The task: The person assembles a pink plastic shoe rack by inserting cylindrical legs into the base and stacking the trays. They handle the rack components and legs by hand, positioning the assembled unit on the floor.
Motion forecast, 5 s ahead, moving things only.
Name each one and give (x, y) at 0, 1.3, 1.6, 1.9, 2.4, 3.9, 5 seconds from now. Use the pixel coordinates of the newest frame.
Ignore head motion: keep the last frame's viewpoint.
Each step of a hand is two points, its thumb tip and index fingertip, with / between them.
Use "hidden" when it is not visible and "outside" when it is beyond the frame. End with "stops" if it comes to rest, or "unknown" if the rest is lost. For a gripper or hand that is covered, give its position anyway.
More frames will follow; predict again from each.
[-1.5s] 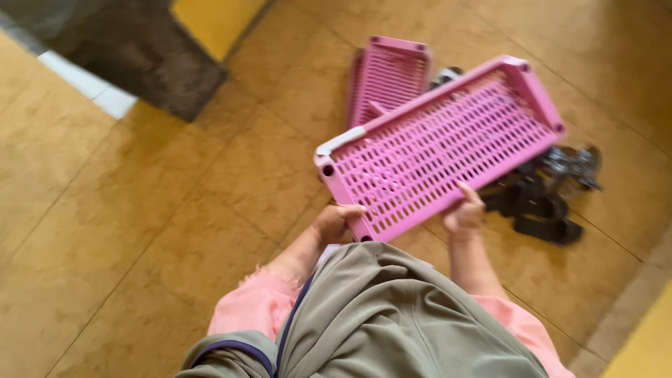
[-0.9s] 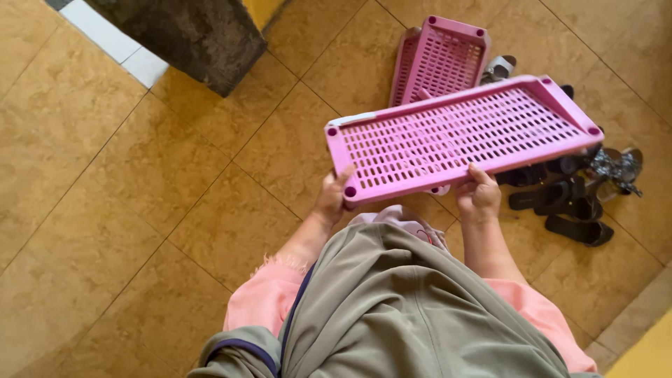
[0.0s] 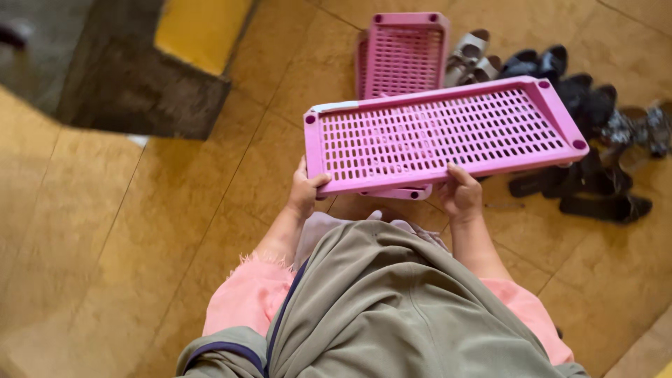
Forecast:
pink slotted tray with white taped corner: (439, 136) (432, 117) (429, 141) (387, 160) (364, 152) (309, 157) (303, 159)
left hand: (328, 176)/(321, 155) (318, 125)/(316, 99) (311, 141)/(296, 137) (342, 185)/(346, 173) (319, 181)/(320, 164) (276, 171)/(278, 157) (289, 187)/(289, 188)
right hand: (452, 166)/(448, 152) (438, 143)/(445, 125) (434, 168)/(440, 154) (385, 203)/(384, 188) (412, 156)/(414, 153) (393, 197)/(391, 194) (401, 188)/(404, 190)

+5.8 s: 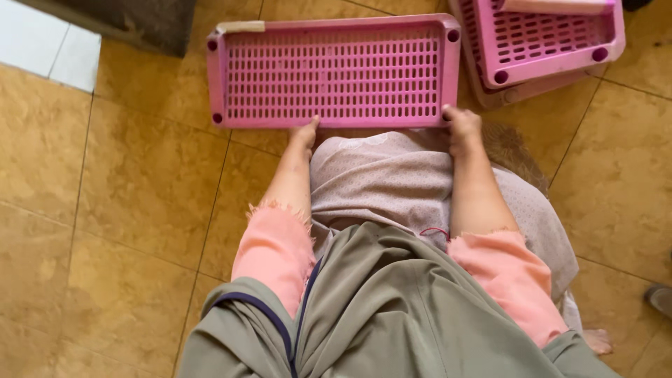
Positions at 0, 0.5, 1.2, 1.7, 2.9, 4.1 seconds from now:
pink slotted tray with white taped corner: (333, 73) (324, 56) (327, 72) (337, 84) (357, 13) (357, 13)
pink cylindrical leg: (556, 6) (556, 6) (556, 6) (556, 6) outside (452, 72)
left hand: (320, 112)/(309, 107) (302, 83)/(299, 93) (317, 117)/(312, 113) (386, 124)/(384, 115) (393, 103)/(394, 86) (387, 120)/(392, 84)
right hand: (451, 104)/(453, 104) (489, 72)/(457, 74) (461, 96)/(474, 94) (423, 93)/(424, 91) outside (432, 70)/(444, 64)

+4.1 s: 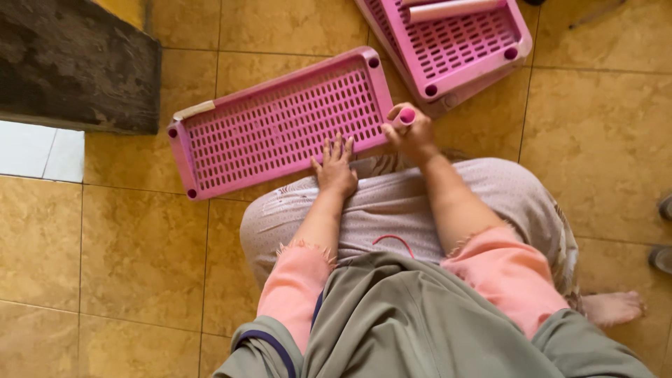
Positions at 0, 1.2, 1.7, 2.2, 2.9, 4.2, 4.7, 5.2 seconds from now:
pink slotted tray with white taped corner: (281, 126) (281, 126) (281, 126) (281, 126) (256, 144) (256, 150) (262, 155) (251, 150)
pink cylindrical leg: (401, 124) (399, 128) (392, 171) (392, 171) (392, 171) (392, 171) (392, 171) (377, 146)
pink cylindrical leg: (455, 9) (455, 9) (455, 9) (462, 44) (408, 65) (378, 79) (390, 77) (368, 65)
left hand: (354, 170)/(351, 136) (354, 183)/(354, 144) (344, 157)/(336, 140) (343, 153)/(335, 136) (370, 162)/(325, 132) (369, 161)/(326, 134) (314, 157)/(277, 177) (306, 167)/(285, 168)
right hand: (382, 124)/(392, 117) (383, 131)/(388, 132) (408, 98)/(391, 96) (431, 50)/(441, 32) (403, 55)/(414, 43) (361, 86)/(367, 88) (372, 88)/(386, 80) (376, 129)/(378, 129)

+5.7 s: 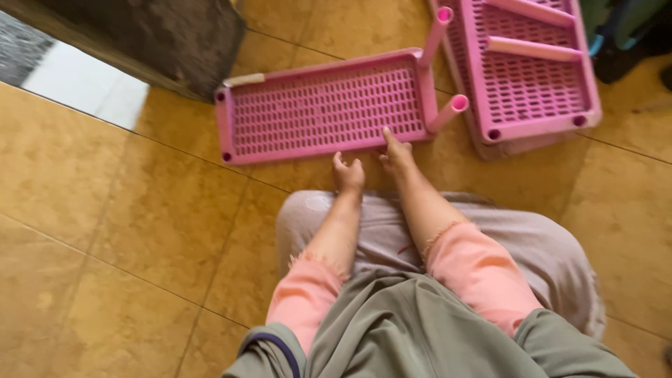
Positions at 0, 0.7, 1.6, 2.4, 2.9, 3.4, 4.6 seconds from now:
pink slotted tray with white taped corner: (326, 108) (334, 98) (376, 62) (405, 49) (400, 69) (403, 70) (404, 62)
pink cylindrical leg: (447, 114) (447, 8) hidden hidden hidden hidden hidden
pink cylindrical leg: (435, 39) outside hidden outside stops
pink cylindrical leg: (534, 49) (534, 49) (534, 49) (542, 39) (454, 105) (432, 135) (409, 141)
left hand: (356, 157)/(336, 149) (348, 161)/(313, 152) (383, 161)/(387, 143) (388, 165)/(373, 135) (383, 169)/(366, 139) (387, 174)/(386, 142) (420, 150)/(418, 140)
right hand: (385, 129)/(388, 127) (382, 102)/(412, 92) (412, 123)/(427, 110) (504, 53)/(507, 35) (459, 95)/(461, 98) (434, 124)/(438, 128) (387, 142)/(397, 142)

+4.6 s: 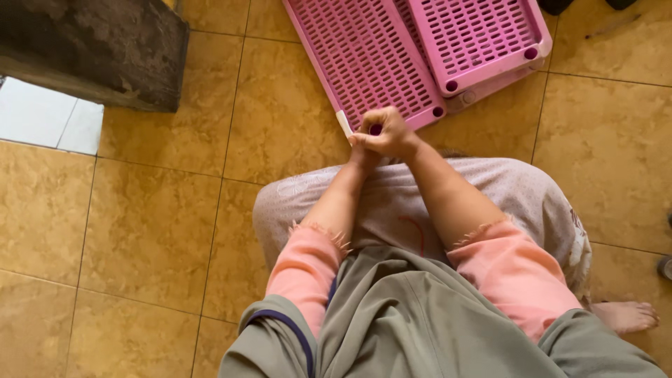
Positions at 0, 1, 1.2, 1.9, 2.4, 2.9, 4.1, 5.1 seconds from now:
pink slotted tray with white taped corner: (359, 53) (356, 38) (358, 34) (352, 29) (332, 17) (329, 8) (326, 15) (323, 27)
pink cylindrical leg: (373, 133) (370, 128) (373, 117) (361, 127) (329, 115) (308, 131) stops
pink cylindrical leg: outside outside outside outside outside outside outside (380, 75)
left hand: (392, 138)/(388, 129) (386, 133)/(383, 123) (359, 119)/(367, 104) (372, 124)/(366, 115) (340, 119)/(328, 115) (396, 127)/(392, 107) (390, 126)/(384, 105) (394, 117)/(384, 101)
right hand: (353, 137)/(363, 135) (351, 145)/(366, 145) (349, 130)/(370, 140) (356, 109)/(357, 119) (390, 106)/(402, 89) (418, 39)/(434, 19) (422, 1)/outside (369, 115)/(377, 89)

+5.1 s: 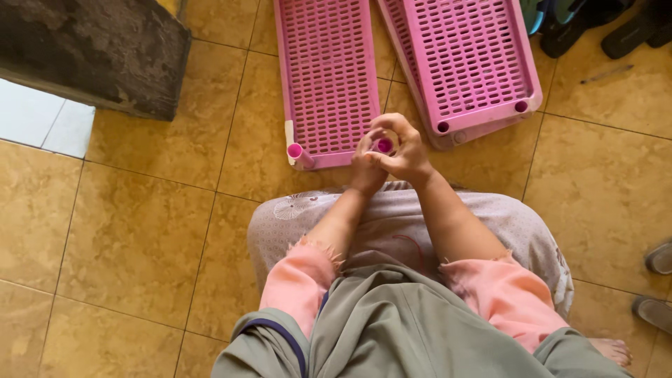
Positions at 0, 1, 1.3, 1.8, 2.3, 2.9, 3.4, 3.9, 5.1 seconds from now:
pink slotted tray with white taped corner: (328, 63) (331, 77) (335, 79) (339, 77) (325, 97) (316, 107) (320, 107) (322, 107) (296, 117)
pink cylindrical leg: hidden hidden hidden hidden hidden (197, 66) (190, 85) (192, 83) (186, 98)
pink cylindrical leg: (300, 156) (300, 156) (300, 156) (313, 147) (389, 163) (387, 167) (412, 157) (408, 159) hidden
pink cylindrical leg: (383, 147) (380, 157) (380, 147) (392, 139) (434, 106) (425, 109) (436, 83) (434, 84) (449, 79)
pink slotted tray: (470, 44) (470, 44) (470, 44) (470, 44) (470, 44) (470, 44) (470, 44) (479, 36) (430, 37)
left hand: (389, 152)/(380, 136) (389, 146)/(394, 147) (371, 164)/(363, 156) (328, 146)/(314, 144) (376, 178)/(383, 157) (362, 177)/(366, 159) (377, 183)/(377, 159) (406, 162)/(405, 147) (377, 128)/(375, 110)
right hand: (367, 154)/(376, 131) (368, 138)/(377, 158) (372, 126)/(384, 147) (381, 145)/(387, 141) (388, 151)/(410, 129) (374, 178)/(376, 173) (411, 154)/(407, 147) (463, 102)/(481, 111) (407, 125)/(421, 106)

